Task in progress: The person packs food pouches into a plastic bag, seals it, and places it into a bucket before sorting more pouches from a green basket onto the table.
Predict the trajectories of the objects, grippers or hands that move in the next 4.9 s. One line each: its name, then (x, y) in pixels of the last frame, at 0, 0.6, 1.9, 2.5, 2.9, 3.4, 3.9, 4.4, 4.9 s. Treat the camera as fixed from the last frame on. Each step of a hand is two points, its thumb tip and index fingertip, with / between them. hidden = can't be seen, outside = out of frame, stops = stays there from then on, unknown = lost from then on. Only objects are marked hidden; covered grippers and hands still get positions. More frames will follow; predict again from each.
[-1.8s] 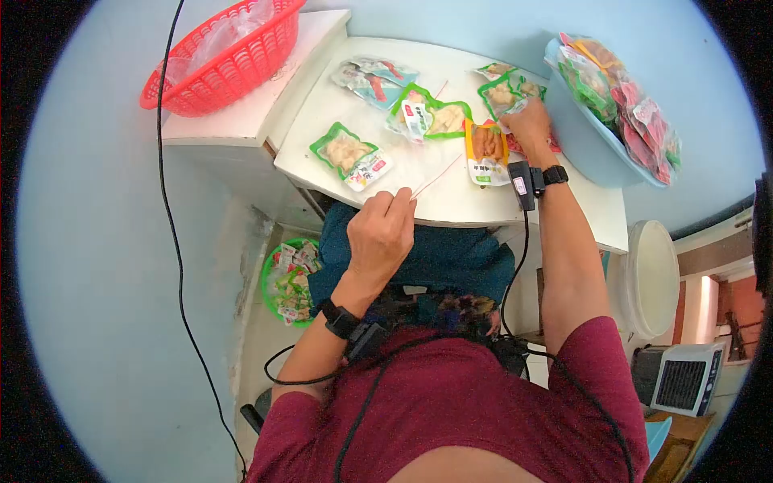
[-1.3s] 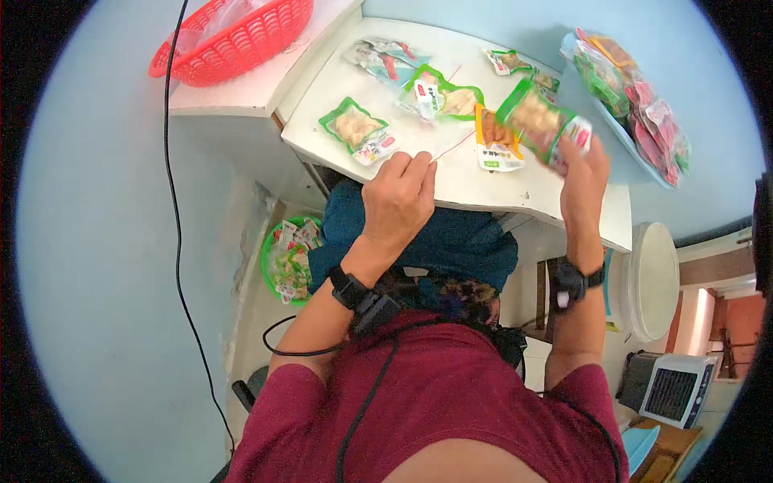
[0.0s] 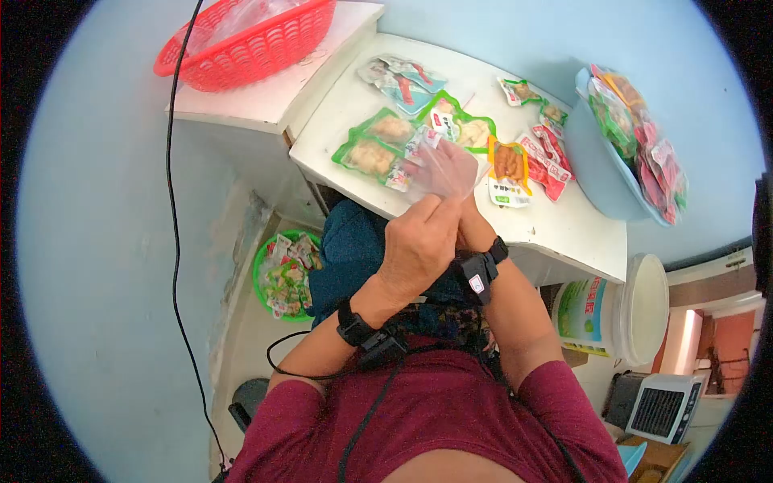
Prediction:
clear zip plastic bag: (405, 159) (413, 158) (413, 160) (420, 180) (414, 177) (406, 174) (419, 173) (422, 174) (412, 161)
green-edged food pouch: (519, 92) (519, 92) (524, 89) (495, 217) (436, 183) (383, 162) (377, 163) stops
left hand: (454, 212)/(457, 198) (452, 196)/(451, 189) (443, 210)/(441, 207) (459, 214)/(451, 215) (453, 215)/(448, 212) (449, 219)/(446, 215) (440, 217)/(437, 215) (442, 219)/(441, 214) (450, 216)/(458, 188)
right hand: (418, 147)/(417, 157) (477, 192)/(467, 189) (549, 95)/(541, 100) (521, 229)/(509, 214) (464, 200)/(454, 185) (395, 180)/(386, 168) (428, 208)/(410, 209) (530, 132)/(539, 130) (537, 112)/(538, 114)

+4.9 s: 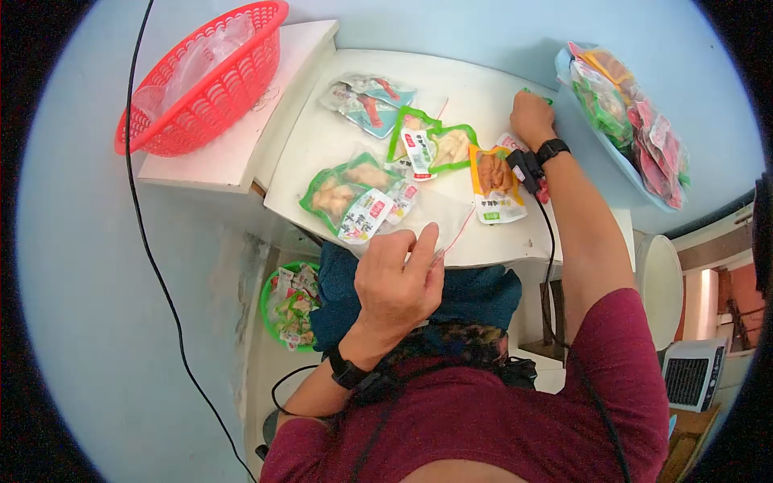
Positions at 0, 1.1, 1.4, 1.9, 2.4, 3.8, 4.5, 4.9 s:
clear zip plastic bag: (380, 205) (385, 211) (381, 216) (376, 222) (375, 215) (396, 223) (405, 228) (407, 229)
green-edged food pouch: (534, 99) (459, 99) (502, 98) (486, 268) (412, 209) hidden hidden hidden
left hand: (431, 256)/(434, 229) (442, 253)/(441, 239) (442, 249)/(442, 240) (446, 245)/(444, 234) (446, 249)/(446, 234) (428, 318)/(443, 297) (392, 313)/(397, 309) (324, 286)/(340, 280)
right hand: (519, 107)/(520, 109) (471, 103)/(483, 98) (521, 107)/(524, 106) (511, 267)/(504, 249) (440, 218)/(433, 201) (462, 225)/(475, 192) (474, 228)/(462, 207) (466, 185)/(465, 173)

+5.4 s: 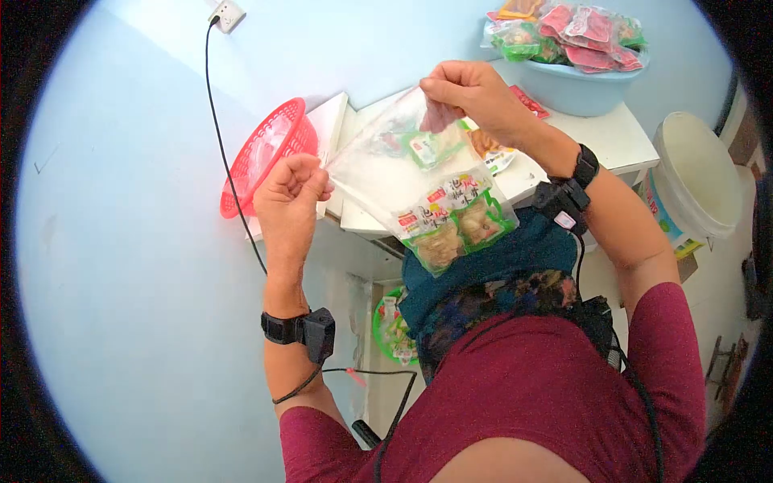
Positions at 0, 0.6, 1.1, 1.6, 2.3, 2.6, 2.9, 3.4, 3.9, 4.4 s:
clear zip plastic bag: (423, 181) (434, 148) (442, 145) (449, 144) (453, 151) (454, 153) (455, 154) (457, 153) (468, 148) (455, 150)
left hand: (321, 173)/(320, 162) (358, 156)/(361, 141) (417, 110)/(407, 106) (422, 108)/(417, 111) (424, 110)/(417, 124) (429, 117)/(421, 117) (432, 121)/(425, 119) (433, 121)/(428, 121) (437, 126)/(430, 128) (436, 128)/(431, 129)
right hand: (423, 85)/(430, 104) (453, 81)/(450, 96) (453, 81)/(448, 93) (456, 85)/(452, 98) (440, 101)/(440, 105) (438, 106)/(438, 112) (442, 108)/(443, 114) (447, 108)/(446, 114) (473, 97)/(464, 96) (462, 185)/(457, 174)

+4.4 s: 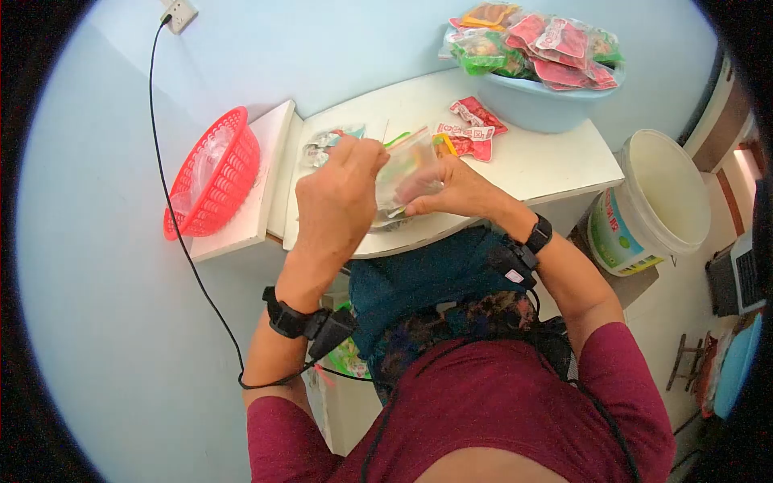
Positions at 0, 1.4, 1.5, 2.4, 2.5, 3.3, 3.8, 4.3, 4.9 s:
clear zip plastic bag: (402, 179) (385, 188) (386, 183) (498, 257) (514, 255) (682, 169) (655, 202) (654, 219) (651, 217)
left hand: (380, 158)/(374, 158) (352, 171)/(373, 172) (324, 180)/(369, 176) (474, 242)/(480, 229) (493, 241)/(498, 231) (537, 198)/(530, 200) (538, 204)/(528, 200) (539, 206)/(528, 201) (539, 212)/(526, 202)
right hand: (409, 215)/(404, 201) (395, 202)/(396, 171) (393, 190)/(394, 170) (512, 256)/(496, 235) (528, 255)/(515, 234) (683, 176)/(684, 175) (658, 205)/(660, 202) (660, 208)/(660, 206) (651, 214)/(651, 213)

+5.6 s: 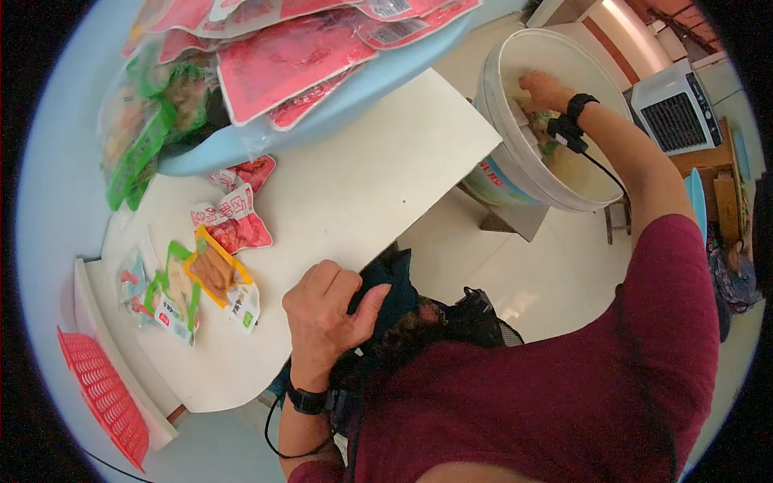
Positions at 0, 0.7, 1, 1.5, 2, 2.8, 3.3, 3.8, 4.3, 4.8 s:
left hand: (379, 285)/(355, 291) (373, 301)/(346, 303) (366, 382)/(344, 376) (250, 423)/(263, 421) (285, 407)/(292, 408) (243, 415)/(246, 410) (246, 424)/(245, 418) (177, 468)/(170, 459) (124, 429)/(107, 434) (128, 426)/(126, 433)
right hand: (528, 98)/(527, 90) (553, 98)/(568, 111) (343, 287)/(339, 258) (240, 410)/(208, 410) (236, 407)/(203, 394) (244, 415)/(202, 398) (249, 405)/(205, 393) stops

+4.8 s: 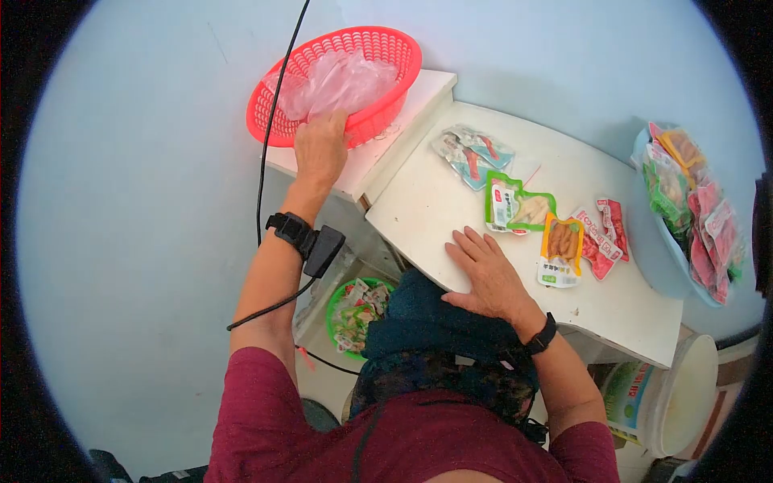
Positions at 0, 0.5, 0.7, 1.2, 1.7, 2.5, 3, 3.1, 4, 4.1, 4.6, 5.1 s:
red plastic basket with clear bags: (335, 87) (337, 72) (343, 71) (351, 67) (345, 59) (354, 54) (358, 66) (358, 66) (350, 72) (347, 79) (351, 79) (351, 70)
left hand: (349, 133)/(339, 127) (354, 108)/(352, 103) (369, 101)/(366, 98) (371, 97)/(369, 96) (370, 109)/(370, 107) (364, 109)/(365, 94) (364, 106)/(361, 89) (363, 107)/(361, 89) (354, 108)/(357, 106) (353, 101)/(357, 97) (356, 102)/(359, 98) (358, 116)/(362, 111)

